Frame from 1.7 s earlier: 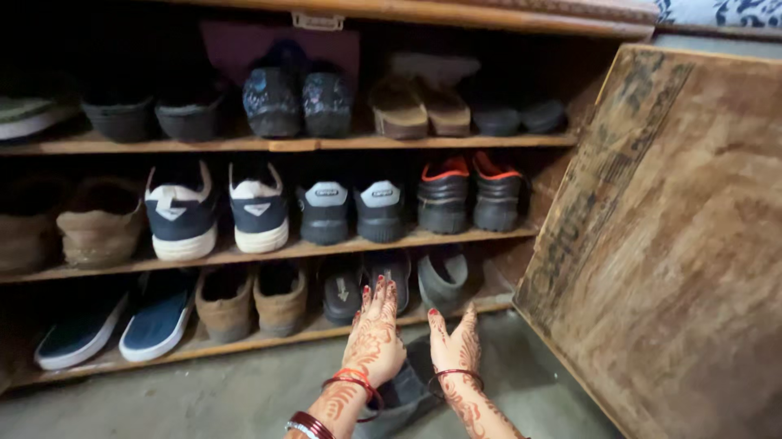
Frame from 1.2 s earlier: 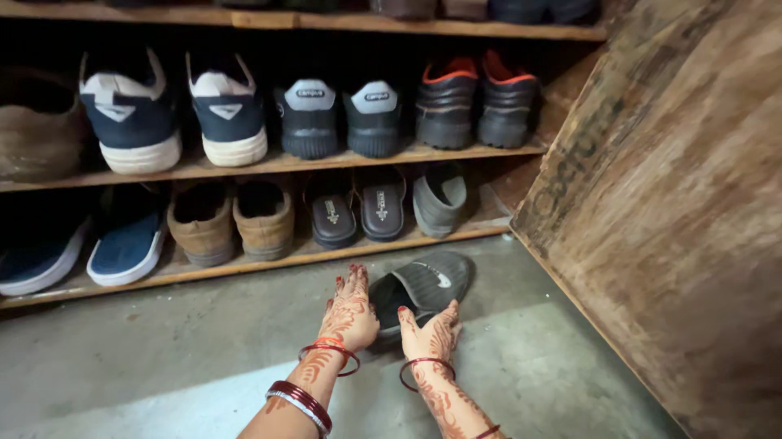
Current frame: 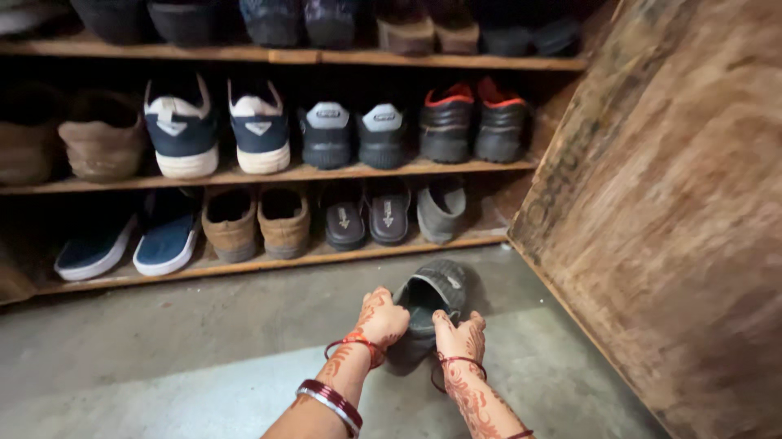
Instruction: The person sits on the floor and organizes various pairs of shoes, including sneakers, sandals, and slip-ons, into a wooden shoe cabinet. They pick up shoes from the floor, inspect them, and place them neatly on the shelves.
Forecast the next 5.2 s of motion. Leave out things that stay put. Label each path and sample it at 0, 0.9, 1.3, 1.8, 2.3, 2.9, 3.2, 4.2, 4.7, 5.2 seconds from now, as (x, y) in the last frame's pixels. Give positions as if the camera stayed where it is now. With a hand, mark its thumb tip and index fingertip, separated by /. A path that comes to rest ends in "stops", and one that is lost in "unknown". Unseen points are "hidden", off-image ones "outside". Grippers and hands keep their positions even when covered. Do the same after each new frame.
grey slip-on shoe: (428, 307) (493, 240) (506, 217) (489, 206) (482, 201) (482, 195) (485, 199) stops
black sandal: (345, 219) (345, 219) (345, 219) (345, 219) (345, 219) (345, 219) (345, 219) (345, 219) (341, 203) (338, 210)
left hand: (397, 309)/(387, 299) (482, 275)/(460, 260) (495, 235)/(473, 226) (463, 225)/(452, 203) (451, 216)/(448, 215) (456, 210)/(453, 207) (454, 213)/(449, 209) (461, 210)/(451, 183) (366, 208)/(332, 183) (369, 213)/(315, 194)
right hand: (438, 313)/(477, 314) (506, 277)/(529, 290) (522, 248)/(513, 259) (512, 216)/(503, 214) (497, 201)/(493, 202) (482, 194)/(495, 185) (480, 212)/(496, 204) (478, 211)/(501, 178) (383, 231)/(405, 194) (371, 232)/(404, 193)

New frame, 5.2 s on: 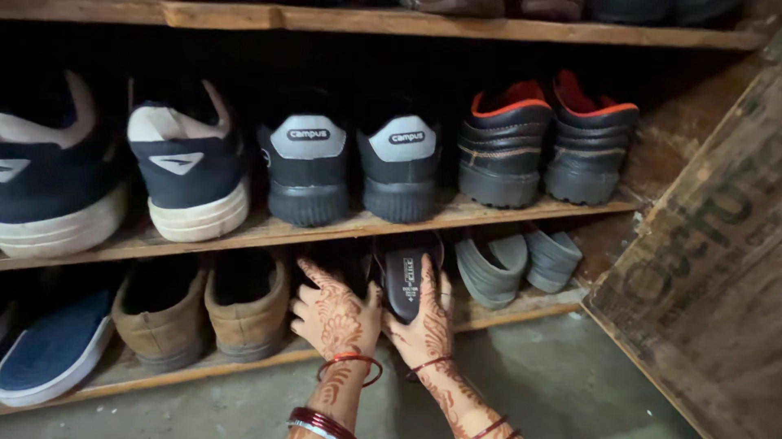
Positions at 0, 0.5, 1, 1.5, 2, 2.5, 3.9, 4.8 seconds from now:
black sandal: (332, 274) (331, 274) (334, 280) (317, 294) stops
black sandal: (408, 278) (400, 275) (404, 276) (389, 281) stops
left hand: (379, 287)/(296, 259) (372, 277)/(288, 263) (372, 294)/(289, 276) (202, 362)/(125, 328) (167, 342)/(123, 293) (83, 345)/outside (271, 221)/(187, 146) (385, 194)/(271, 124)
right hand: (381, 312)/(432, 255) (377, 307)/(420, 247) (381, 313)/(430, 252) (290, 349)/(336, 287) (188, 344)/(219, 289) (159, 340)/(199, 273) (337, 193)/(431, 157) (428, 181)/(496, 156)

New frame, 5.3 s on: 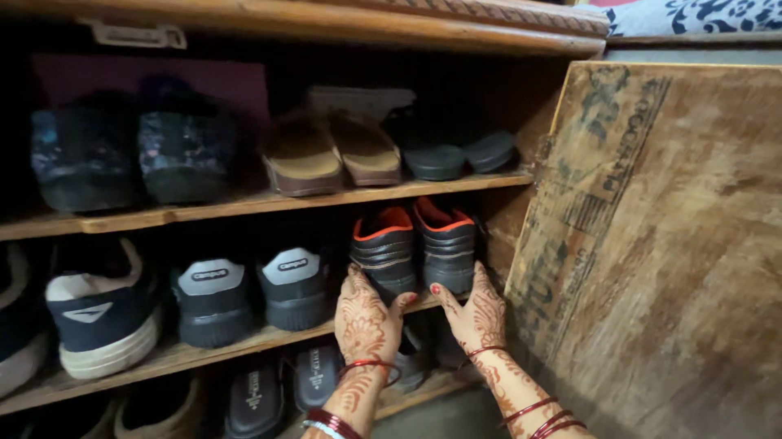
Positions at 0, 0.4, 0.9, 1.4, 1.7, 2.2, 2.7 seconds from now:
left hand: (413, 297)/(351, 266) (415, 302)/(354, 266) (57, 366)/outside outside outside unknown
right hand: (434, 286)/(483, 261) (437, 285)/(486, 260) (135, 374)/(165, 327) outside outside outside unknown

